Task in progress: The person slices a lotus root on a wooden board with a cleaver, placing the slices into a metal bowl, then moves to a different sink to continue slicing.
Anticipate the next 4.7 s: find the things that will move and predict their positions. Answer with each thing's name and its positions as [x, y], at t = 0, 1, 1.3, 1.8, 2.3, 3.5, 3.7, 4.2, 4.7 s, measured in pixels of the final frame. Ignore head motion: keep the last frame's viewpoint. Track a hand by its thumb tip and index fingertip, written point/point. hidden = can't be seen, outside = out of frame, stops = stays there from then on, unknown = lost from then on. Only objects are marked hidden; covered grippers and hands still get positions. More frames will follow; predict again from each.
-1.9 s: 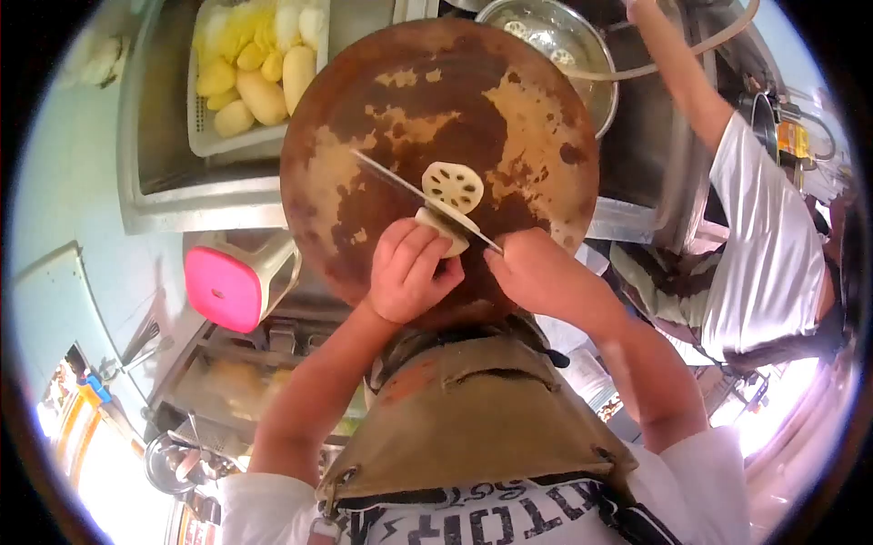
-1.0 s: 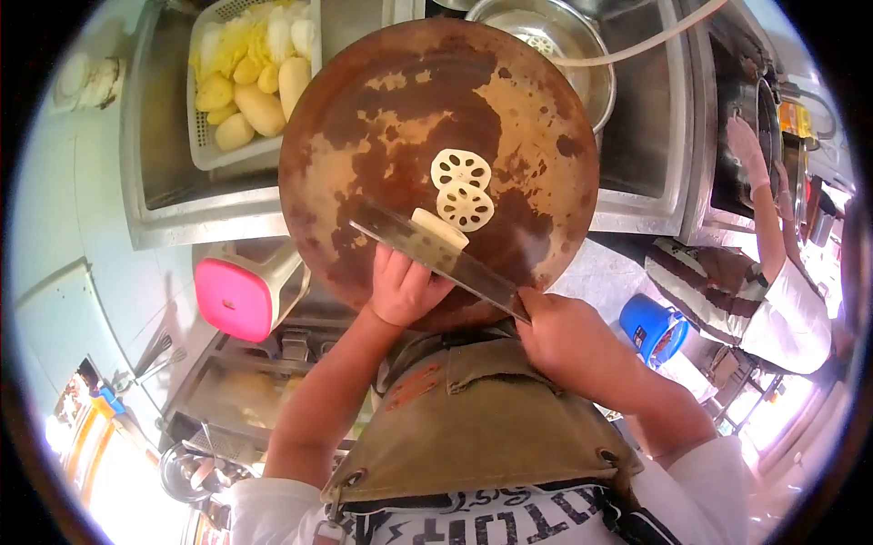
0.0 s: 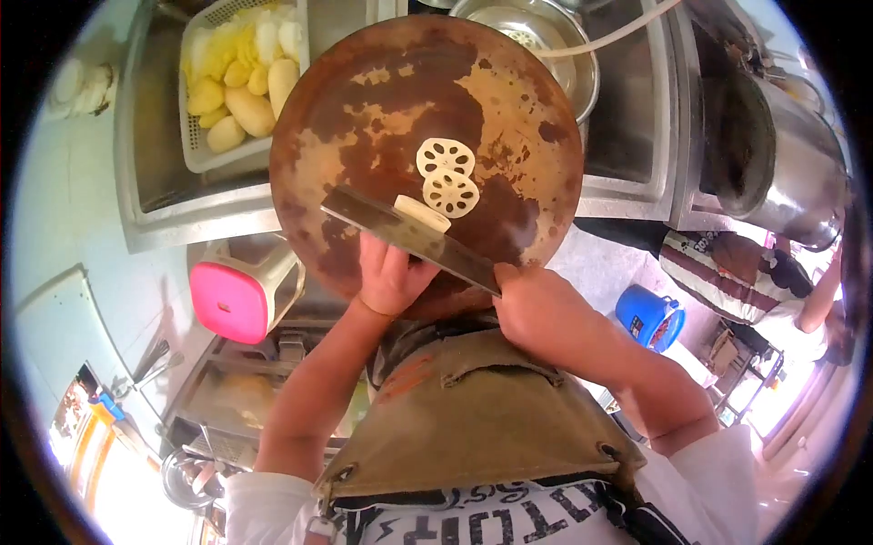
steel cleaver with dark handle: [412, 238] [426, 165] [408, 196] [418, 210] [423, 241] [393, 198] [392, 202] [411, 243] [404, 238]
short lotus root stub: [419, 221] [399, 223] [395, 220] [412, 233] [421, 228] [414, 227] stops
pile of lotus root slices: [447, 177] [464, 167] [455, 172] stops
left hand: [434, 243]/[425, 217] [418, 228]/[392, 229] [416, 229]/[385, 226] [410, 231]/[398, 229] [425, 228]/[415, 222] [413, 231]/[403, 226] [415, 228]/[406, 224] [411, 233]/[397, 218] [410, 230]/[402, 224]
right hand: [503, 300]/[508, 296] [480, 235]/[497, 243] [468, 258]/[479, 269] [481, 271]/[493, 281] [507, 308]/[509, 305] [467, 263]/[473, 271] [462, 264]/[472, 272] [490, 314]/[498, 311] [483, 307]/[487, 306]

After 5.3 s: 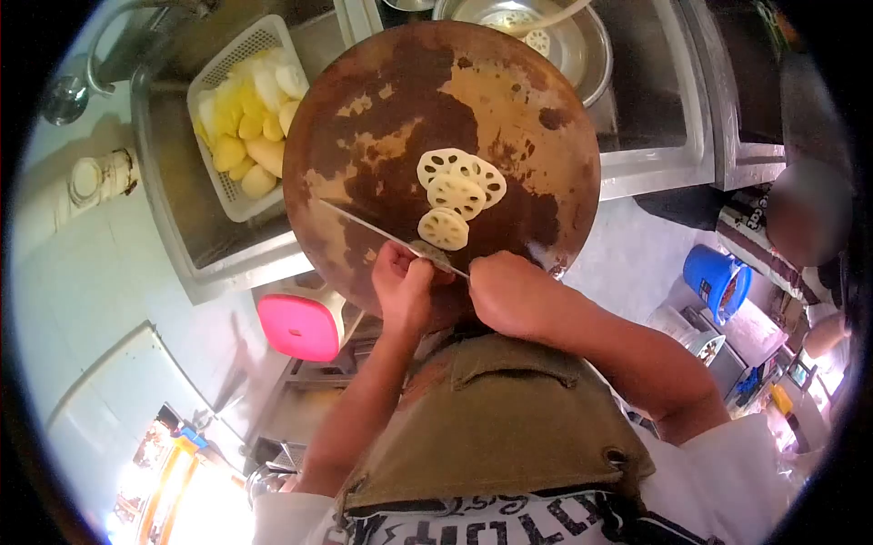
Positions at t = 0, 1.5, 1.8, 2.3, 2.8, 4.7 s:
steel cleaver with dark handle: [396, 240] [600, 31] [449, 91] [480, 84] [494, 85] [471, 119]
peeled lotus root segment: [259, 180] [259, 180] [259, 180] [242, 187] [220, 196] [427, 263]
left hand: [426, 252]/[421, 242] [355, 171]/[350, 173] [259, 211]/[251, 211] [272, 165]/[265, 153] [224, 212]/[209, 187] [452, 333]/[439, 333]
right hand: [481, 290]/[489, 296] [630, 106]/[645, 119] [504, 157]/[520, 162] [499, 162]/[517, 180] [498, 163]/[515, 186] [507, 198]/[504, 177]

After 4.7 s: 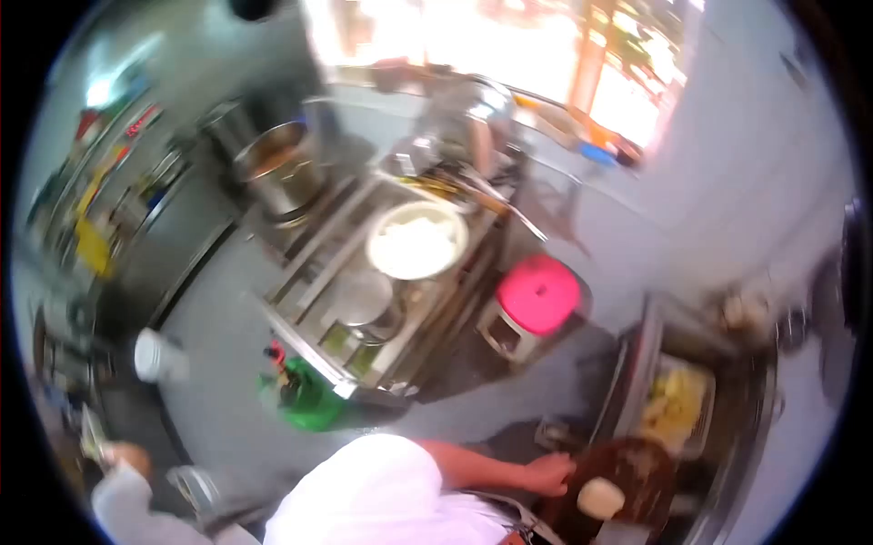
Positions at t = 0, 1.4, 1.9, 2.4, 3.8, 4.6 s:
left hand: [561, 487]/[562, 478] [558, 529]/[576, 518] [559, 535]/[582, 523] outside outside unknown

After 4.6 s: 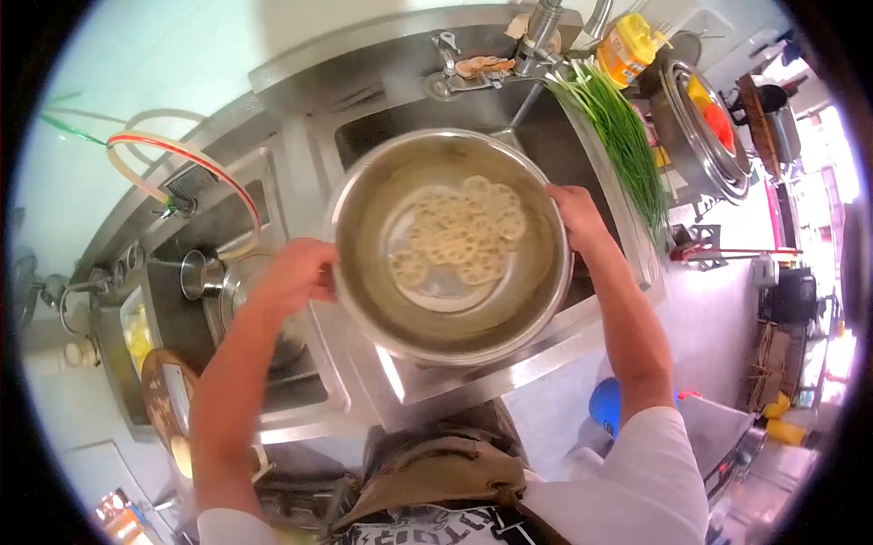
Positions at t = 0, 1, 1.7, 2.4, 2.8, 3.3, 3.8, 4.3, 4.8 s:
steel cleaver with dark handle: [177, 399] [177, 399] [199, 397] [206, 411] [325, 374] [431, 341] [426, 326] [433, 344] [463, 339]
round wooden chopping board: [177, 409] [177, 409] [200, 418] [206, 431] [320, 405] [415, 378] [413, 365] stops
peeled lotus root segment: [183, 456] [183, 456] [194, 454] [200, 478] [302, 473] [410, 445] [417, 431] [422, 437] [425, 431]
large metal bowl: [452, 247] [484, 223] [470, 226] stops
pile of lotus root slices: [458, 233] [483, 231] stops
left hand: [338, 250]/[345, 259] [437, 229]/[423, 227] [180, 464]/[193, 458] [180, 483]/[188, 469] [265, 482]/[269, 459] [365, 471]/[363, 446] [370, 458]/[370, 444] [446, 439]/[397, 429] [446, 438]/[411, 427]
right hand: [545, 185]/[537, 194] [545, 193]/[546, 188] [188, 354]/[208, 356] [194, 370]/[221, 366] [337, 286]/[372, 282] [444, 252]/[455, 263] [437, 236]/[455, 238] [463, 396]/[466, 344] [507, 376]/[501, 371]

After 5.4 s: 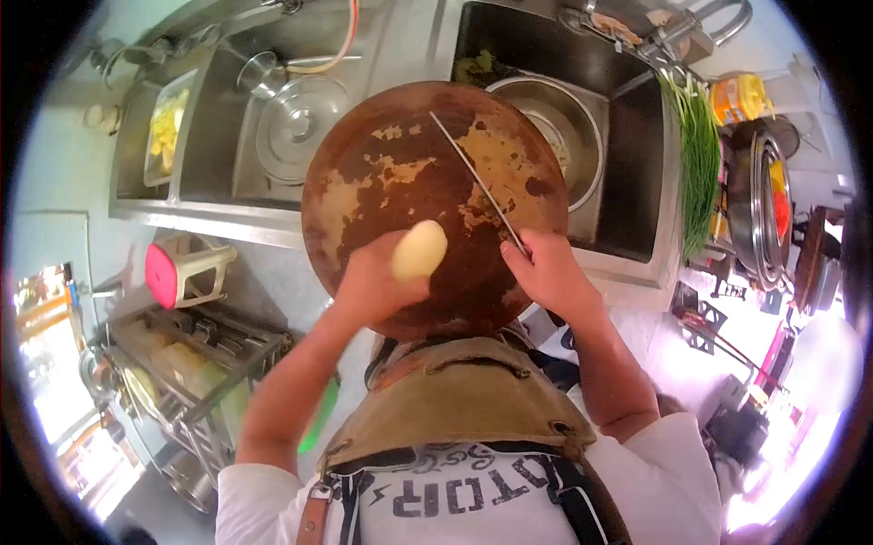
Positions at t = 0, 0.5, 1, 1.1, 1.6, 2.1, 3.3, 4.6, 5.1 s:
steel cleaver with dark handle: [480, 184] [463, 182] [450, 220] [437, 206] [426, 249] [411, 218] [428, 204] [435, 261] [437, 262]
peeled lotus root segment: [416, 253] [403, 235] [418, 244] [411, 227] [417, 232] [411, 239] [405, 244] [425, 250] [424, 245]
pile of lotus root slices: hidden hidden hidden hidden hidden [450, 215] [441, 188] [433, 177] [433, 177]
left hand: [419, 278]/[405, 234] [400, 261]/[395, 207] [413, 274]/[424, 247] [407, 255]/[420, 231] [417, 260]/[431, 235] [409, 260]/[418, 238] [400, 276]/[409, 239] [440, 270]/[439, 243] [437, 265]/[434, 239]
right hand: [509, 245]/[519, 245] [491, 258]/[498, 262] [482, 286]/[492, 291] [476, 270]/[486, 274] [479, 321]/[490, 321] [455, 282]/[464, 287] [460, 269]/[476, 282] [523, 293]/[528, 274] [524, 292]/[528, 281]

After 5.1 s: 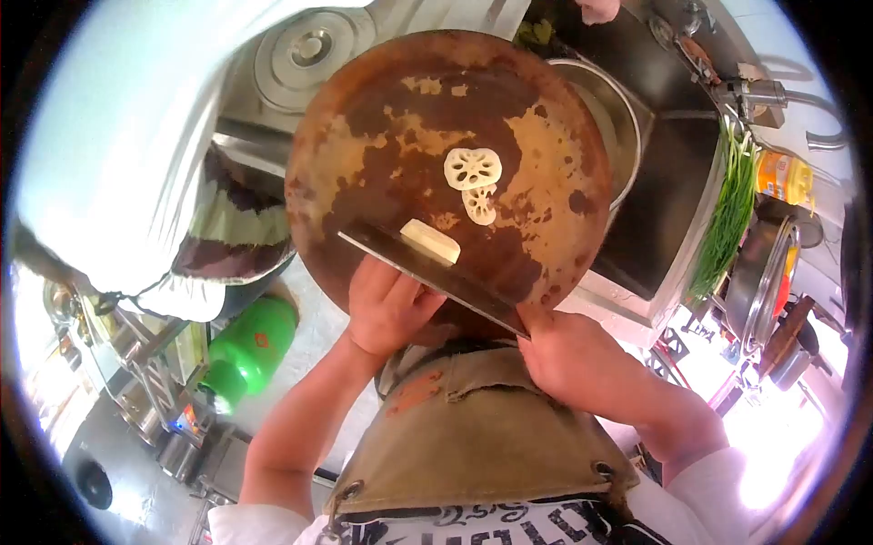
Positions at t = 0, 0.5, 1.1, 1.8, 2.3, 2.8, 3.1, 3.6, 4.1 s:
steel cleaver with dark handle: [435, 277] [424, 255] [443, 294] [445, 205] [419, 289] [394, 251] [446, 194] [449, 273] [449, 277]
peeled lotus root segment: [424, 252] [421, 265] [422, 260] [418, 264] [414, 267] [418, 265] [417, 263] [448, 249] [450, 250]
pile of lotus root slices: [473, 178] [473, 178] [473, 178] [474, 188] [463, 197] [463, 197] [487, 177] stops
left hand: [434, 278]/[440, 252] [420, 270]/[423, 262] [430, 270]/[435, 255] [419, 278]/[423, 272] [424, 280]/[424, 267] [420, 278]/[421, 272] [416, 271]/[414, 266] [454, 264]/[454, 252] [461, 259]/[457, 244]
right hand: [527, 343]/[534, 329] [508, 318]/[516, 317] [529, 358]/[537, 340] [494, 281]/[512, 291] [507, 359]/[518, 346] [477, 308]/[490, 313] [497, 268]/[515, 278] [539, 342]/[550, 324] [534, 349]/[548, 329]

